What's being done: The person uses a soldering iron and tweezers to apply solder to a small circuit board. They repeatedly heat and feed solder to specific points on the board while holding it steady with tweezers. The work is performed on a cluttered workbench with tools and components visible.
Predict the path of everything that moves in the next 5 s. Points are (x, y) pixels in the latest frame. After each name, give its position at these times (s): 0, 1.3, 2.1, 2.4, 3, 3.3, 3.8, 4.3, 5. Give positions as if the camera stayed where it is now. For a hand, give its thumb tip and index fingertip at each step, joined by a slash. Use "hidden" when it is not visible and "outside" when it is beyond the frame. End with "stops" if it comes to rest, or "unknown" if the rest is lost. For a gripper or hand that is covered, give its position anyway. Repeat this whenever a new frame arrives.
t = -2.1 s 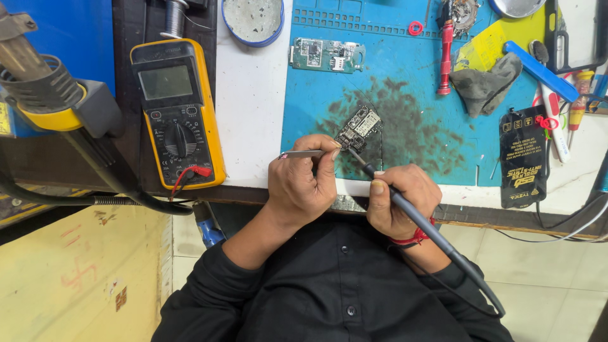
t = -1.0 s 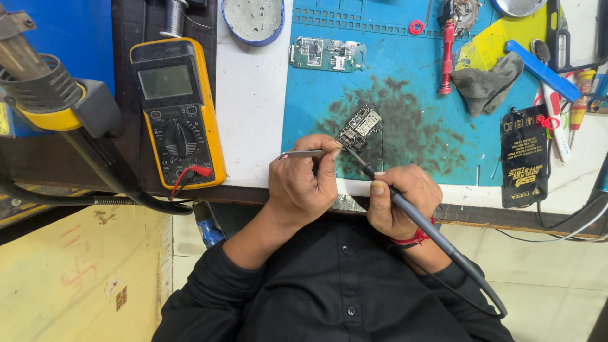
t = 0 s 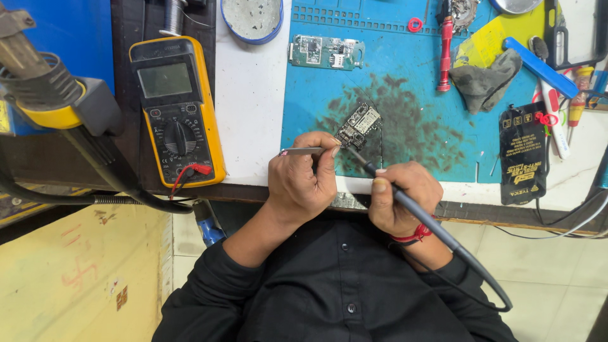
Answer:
grey soldering iron: (413, 207) hidden (453, 227) (458, 211) (422, 167) (428, 167) (427, 165) (426, 164) (429, 169)
metal tweezers: (312, 150) (280, 129) (280, 129) (280, 129) (280, 129) (280, 129) (280, 129) hidden hidden
black wired earphones: hidden hidden (361, 175) (359, 200) (357, 223) stops
left hand: (331, 148)/(323, 147) (362, 328)/(347, 321) (366, 211)/(363, 213) (349, 202)/(343, 205) (382, 33)/outside (395, 40)/outside (403, 50)/outside (413, 31)/outside (408, 11)/outside
right hand: (380, 175)/(385, 174) outside (394, 219)/(456, 196) (444, 204)/(468, 166) (390, 150)/(415, 130) (397, 152)/(422, 133) stops

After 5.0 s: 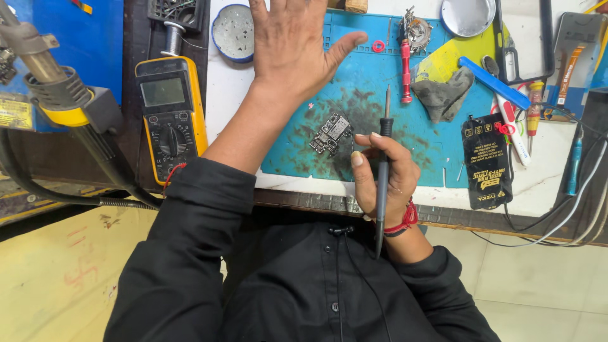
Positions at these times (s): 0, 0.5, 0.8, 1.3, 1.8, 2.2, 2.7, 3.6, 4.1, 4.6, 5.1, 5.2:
grey soldering iron: (384, 167) (382, 163) (381, 163) (386, 161) (389, 194) (377, 192) stops
metal tweezers: hidden (264, 105) (256, 102) (262, 139) (270, 135) stops
left hand: (361, 35)/outside (271, 119)/(246, 86) (252, 118)/(249, 106) (287, 140)/(285, 122) (300, 143)/(297, 135) stops
right hand: (358, 153)/(374, 135) (355, 154)/(372, 134) (359, 151)/(372, 132) (371, 152)/(394, 131) (367, 172)/(368, 167) (352, 169)/(357, 168) stops

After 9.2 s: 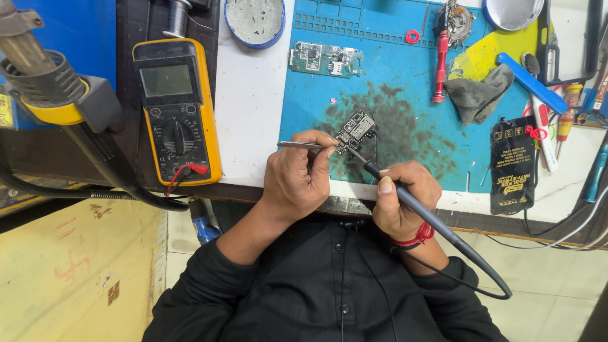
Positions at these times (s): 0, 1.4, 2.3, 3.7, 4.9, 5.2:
grey soldering iron: (411, 201) (413, 201) (414, 205) (415, 204) (374, 166) (406, 173)
metal tweezers: (310, 145) (310, 146) (309, 146) (309, 145) (308, 151) (293, 126)
small black circuit board: (353, 132) (353, 132) (353, 132) (353, 132) (341, 135) (341, 133)
left hand: (330, 146)/(323, 145) (331, 147)/(324, 143) (332, 147)/(323, 145) (331, 147)/(325, 143) (332, 154)/(326, 148) (322, 135)/(318, 129)
right hand: (385, 176)/(389, 174) (385, 176)/(390, 174) (387, 178)/(391, 176) (388, 176)/(391, 175) (361, 154)/(362, 127) (381, 159)/(407, 128)

